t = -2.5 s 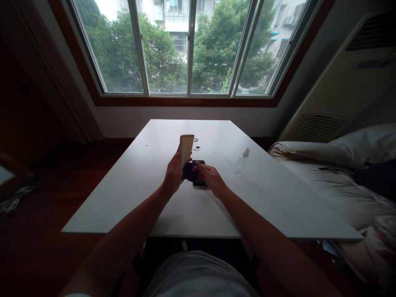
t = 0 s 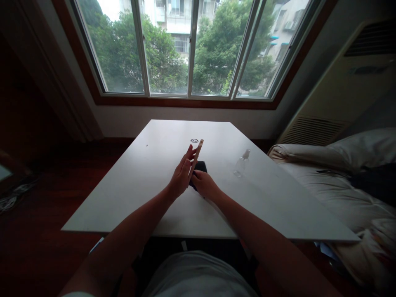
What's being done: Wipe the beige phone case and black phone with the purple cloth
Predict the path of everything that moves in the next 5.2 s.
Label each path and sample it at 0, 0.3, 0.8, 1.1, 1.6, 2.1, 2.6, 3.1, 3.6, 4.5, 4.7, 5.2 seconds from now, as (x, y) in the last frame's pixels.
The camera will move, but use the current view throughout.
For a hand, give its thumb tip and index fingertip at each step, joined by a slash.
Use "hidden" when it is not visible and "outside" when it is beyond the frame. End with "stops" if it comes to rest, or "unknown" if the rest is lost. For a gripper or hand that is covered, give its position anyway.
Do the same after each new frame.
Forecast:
beige phone case: (196, 160) (199, 156) (207, 157) (209, 160) (210, 161) (210, 160) (196, 152) (198, 153) (199, 153) (216, 166) (216, 163) (189, 147)
purple cloth: (194, 181) (203, 169) (203, 176) (201, 176) (203, 176) (205, 176) (202, 170) (202, 171) (201, 171) (206, 180) (209, 177) (212, 171)
left hand: (189, 159)/(194, 148) (200, 169)/(199, 161) (199, 170)/(200, 175) (199, 171)/(201, 174) (198, 171)/(203, 169) (196, 172)/(201, 168) (192, 164)/(195, 168) (196, 167)/(196, 171) (196, 168)/(197, 172) (195, 175)/(200, 167) (196, 174)/(201, 166) (191, 161)/(191, 173)
right hand: (191, 176)/(191, 182) (199, 169)/(199, 172) (200, 169)/(200, 174) (200, 169)/(200, 174) (203, 167)/(203, 168) (200, 170)/(204, 177) (204, 165)/(204, 162) (199, 165)/(200, 165) (200, 166)/(201, 166) (201, 169)/(204, 171) (201, 170)/(206, 172) (209, 162)/(208, 164)

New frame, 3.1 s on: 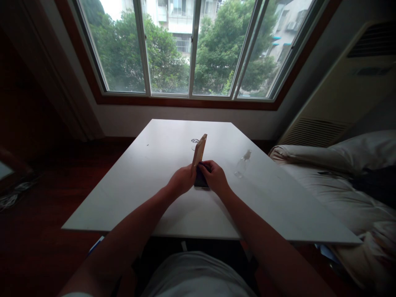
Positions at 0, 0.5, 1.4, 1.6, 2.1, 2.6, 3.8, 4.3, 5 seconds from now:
beige phone case: (199, 153) (200, 153) (217, 166) (217, 163) (190, 146) (190, 147) (194, 156) (195, 161) (198, 160)
purple cloth: (203, 171) (202, 171) (207, 180) (209, 177) (213, 171) (210, 161) (207, 167) (214, 163) (212, 164)
left hand: (197, 167)/(197, 171) (197, 168)/(198, 172) (196, 175)/(201, 167) (197, 173)/(202, 166) (192, 160)/(192, 173) (194, 161)/(192, 175) (202, 171)/(200, 179) (199, 163)/(198, 163) (195, 161)/(200, 160)
right hand: (200, 165)/(201, 165) (201, 166)/(202, 166) (202, 169)/(205, 171) (202, 170)/(206, 172) (210, 162)/(209, 164) (210, 164)/(212, 156) (206, 169)/(205, 169) (212, 166)/(211, 159) (207, 164)/(205, 164)

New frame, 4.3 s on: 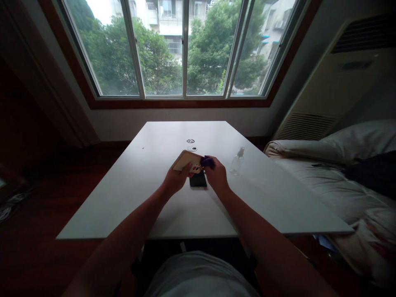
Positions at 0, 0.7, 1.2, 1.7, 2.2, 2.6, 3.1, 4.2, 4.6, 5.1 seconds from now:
beige phone case: (188, 162) (191, 161) (203, 156) (202, 156) (197, 162) (193, 160) (186, 156) (186, 156) (182, 156) (186, 156)
purple cloth: (208, 163) (206, 163) (220, 158) (208, 162) (205, 165) (199, 167) (197, 170) (201, 165) (202, 166) (197, 170)
left hand: (192, 164)/(192, 163) (188, 161)/(193, 160) (190, 164)/(192, 162) (190, 166)/(193, 165) (194, 171)/(193, 177) (191, 168)/(189, 175) (188, 164)/(186, 173) stops
right hand: (206, 165)/(204, 158) (201, 164)/(199, 164) (215, 158)/(215, 156) (202, 163)/(201, 163) (202, 167)/(201, 161) (196, 170)/(195, 167) (195, 171)/(194, 171) (199, 167)/(201, 170) (203, 168)/(200, 159) (196, 171)/(193, 167)

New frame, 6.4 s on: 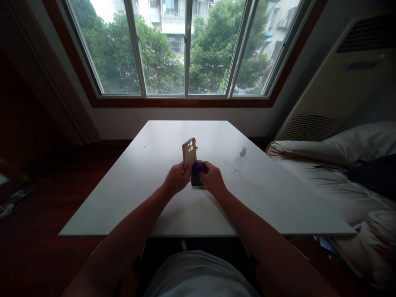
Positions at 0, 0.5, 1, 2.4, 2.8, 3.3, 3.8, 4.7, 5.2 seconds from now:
beige phone case: (189, 157) (202, 173) hidden (194, 175) (194, 174) (194, 171) (197, 174) stops
purple cloth: (199, 169) (212, 160) (210, 159) (201, 158) (203, 160) (199, 167) (209, 159) stops
left hand: (190, 165)/(190, 171) (201, 179)/(202, 183) unknown
right hand: (199, 170)/(196, 165) (212, 163)/(211, 155) (212, 162)/(214, 152) (205, 164)/(203, 156) (204, 164)/(202, 157) (198, 170)/(194, 164) (210, 159)/(209, 155) (211, 160)/(210, 155) (208, 159)/(209, 158)

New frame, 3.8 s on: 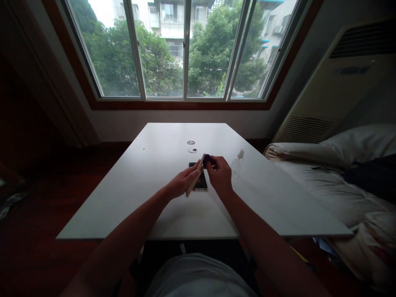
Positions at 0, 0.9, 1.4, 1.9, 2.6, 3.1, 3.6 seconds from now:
left hand: (199, 171)/(201, 161) (198, 171)/(202, 160) (197, 171)/(201, 160) (195, 166)/(197, 156) (198, 169)/(200, 159) (201, 171)/(205, 164) (201, 172)/(207, 169)
right hand: (209, 161)/(208, 157) (210, 162)/(208, 158) (207, 161)/(208, 161) (214, 158)/(216, 157) (205, 161)/(206, 163) (208, 159)/(209, 162) (209, 160)/(208, 158)

